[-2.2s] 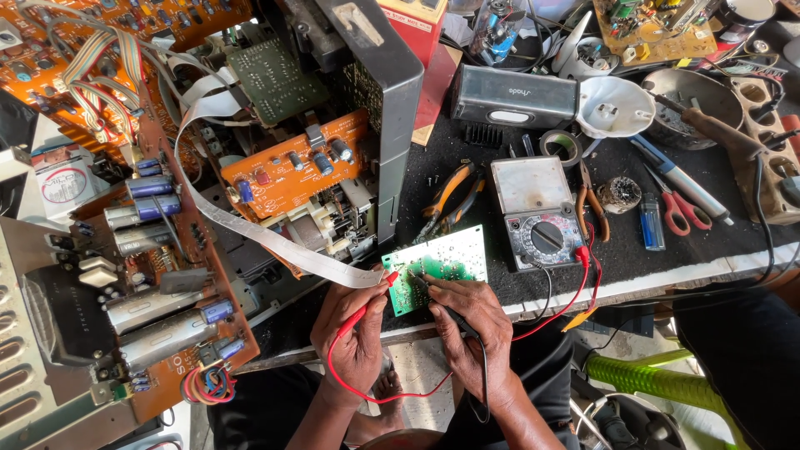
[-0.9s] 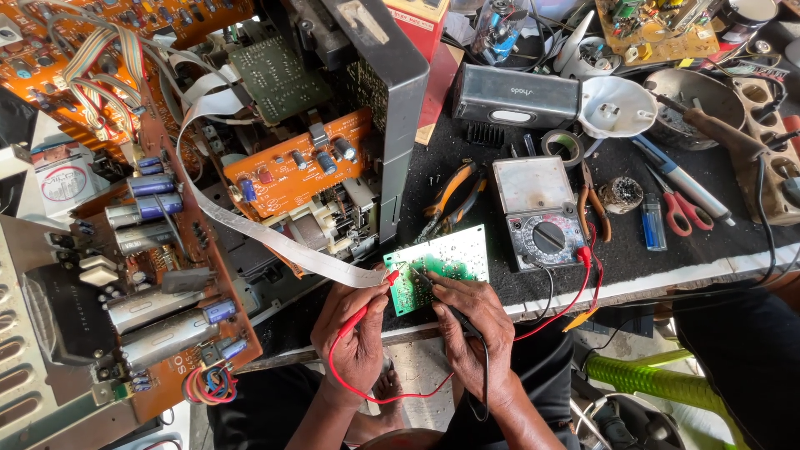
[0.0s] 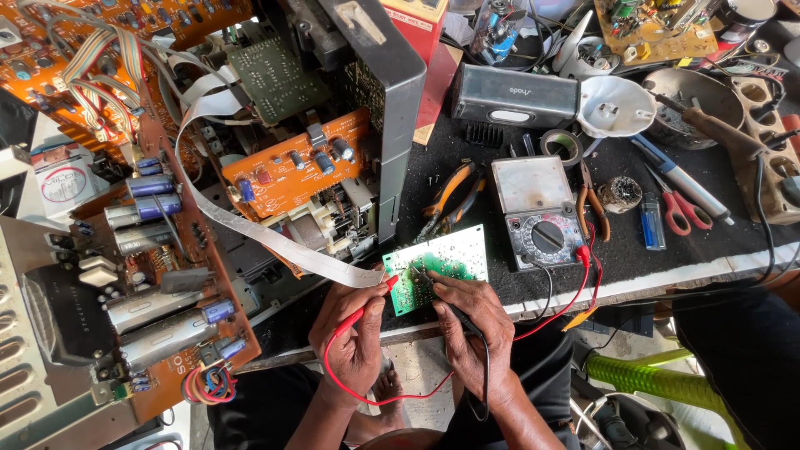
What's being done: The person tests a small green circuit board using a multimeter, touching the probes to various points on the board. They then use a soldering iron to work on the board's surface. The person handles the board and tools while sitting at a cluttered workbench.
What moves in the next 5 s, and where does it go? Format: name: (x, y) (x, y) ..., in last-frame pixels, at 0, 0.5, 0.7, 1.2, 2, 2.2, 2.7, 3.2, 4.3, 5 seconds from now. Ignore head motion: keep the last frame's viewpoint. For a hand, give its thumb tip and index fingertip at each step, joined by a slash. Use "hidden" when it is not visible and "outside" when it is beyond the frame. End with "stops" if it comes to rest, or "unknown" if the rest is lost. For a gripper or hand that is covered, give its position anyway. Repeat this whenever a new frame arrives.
right hand: (438, 303)/(435, 292) (434, 303)/(430, 290) (431, 303)/(429, 288) (430, 302)/(429, 287) (428, 304)/(424, 288) (426, 303)/(422, 289) stops

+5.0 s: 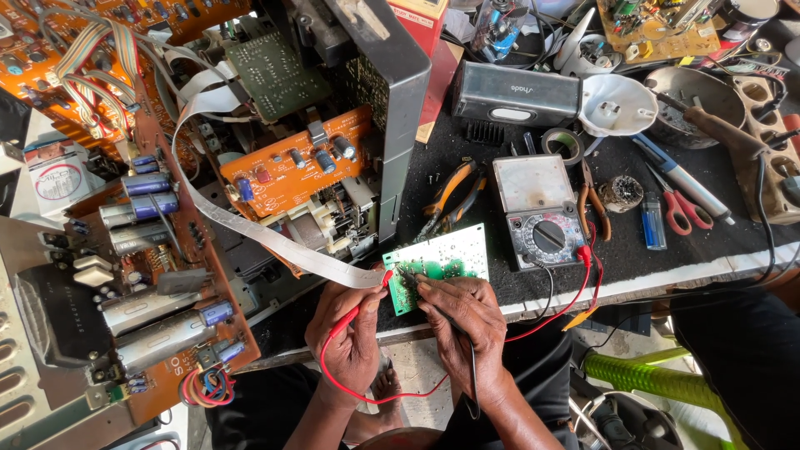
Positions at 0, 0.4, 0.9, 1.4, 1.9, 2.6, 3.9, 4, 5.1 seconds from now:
red multimeter probe: (358, 306) (359, 306) (356, 306) (355, 303) (356, 304) (356, 304) (327, 309) (329, 308) (341, 305)
left hand: (373, 296)/(380, 286) (372, 296)/(380, 286) (372, 296)/(377, 278) (368, 296)/(374, 277) (369, 296)/(375, 280) (369, 296)/(375, 279) (341, 302)/(353, 284) (342, 301)/(354, 283) (353, 300)/(363, 286)
right hand: (424, 307)/(421, 293) (428, 308)/(425, 296) (432, 306)/(429, 299) (424, 307)/(419, 294) (424, 306)/(419, 292) (425, 305)/(420, 291) (436, 316)/(431, 306) (437, 318)/(432, 307) (425, 323)/(423, 314)

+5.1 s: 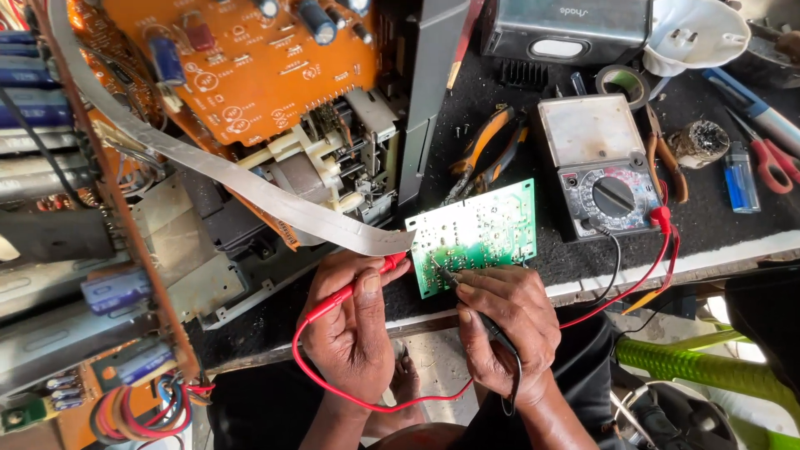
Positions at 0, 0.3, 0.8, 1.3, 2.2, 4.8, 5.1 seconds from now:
small green circuit board: (472, 238) (472, 238) (472, 238) (472, 238) (472, 238) (483, 249) (489, 258)
left hand: (369, 279)/(382, 262) (372, 279)/(384, 263) (370, 278)/(380, 265) (369, 279)/(382, 266) (372, 281)/(382, 262) (429, 293)/(423, 286) (428, 289)/(428, 278)

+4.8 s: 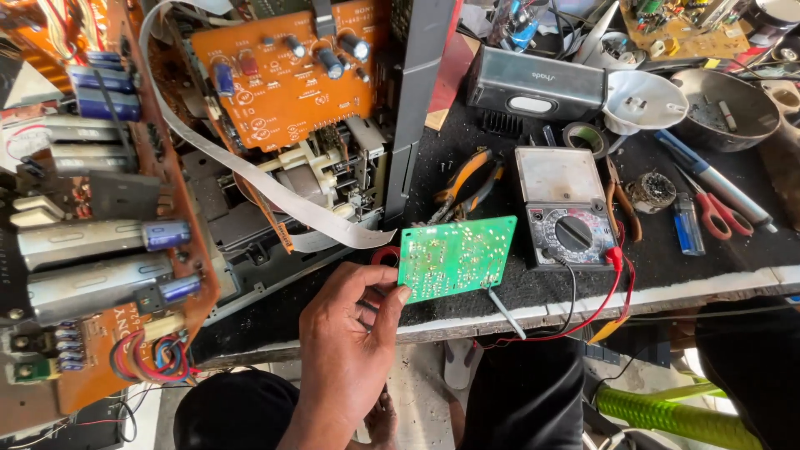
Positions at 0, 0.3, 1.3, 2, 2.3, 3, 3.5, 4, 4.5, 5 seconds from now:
small green circuit board: (455, 259) (457, 261) (434, 254) stops
wooden-handled soldering iron: hidden hidden (506, 314) (485, 300) stops
left hand: (403, 290)/(399, 283) (401, 276)/(401, 268) (384, 280)/(379, 251) (389, 280)/(384, 248) (387, 278)/(384, 247) (386, 279)/(382, 251) (384, 281)/(379, 251) stops

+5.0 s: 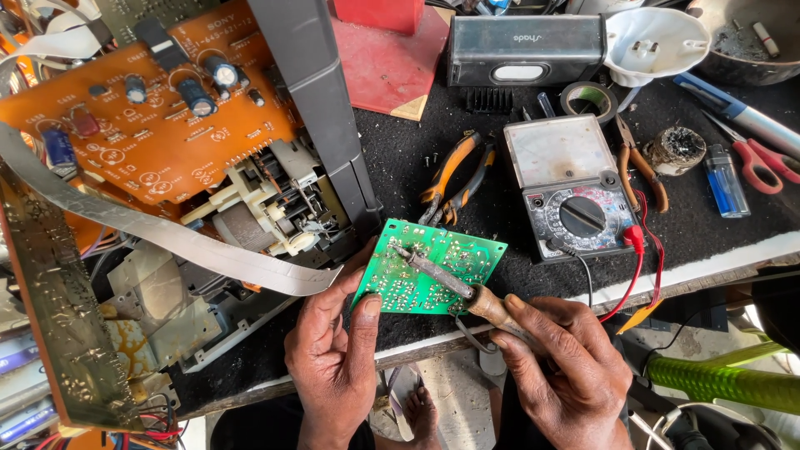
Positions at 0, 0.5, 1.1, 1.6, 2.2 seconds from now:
small green circuit board: (429, 267) (429, 268) (428, 267) (427, 270) (416, 280)
wooden-handled soldering iron: (486, 304) (484, 303) (502, 309) (668, 261) outside
left hand: (370, 306)/(362, 278) (370, 305)/(362, 277) (371, 306)/(361, 277) (369, 306)/(362, 274) (362, 307)/(349, 287)
right hand: (500, 337)/(519, 303) (499, 338)/(518, 303) (516, 344)/(541, 308) (670, 295)/(712, 272) outside

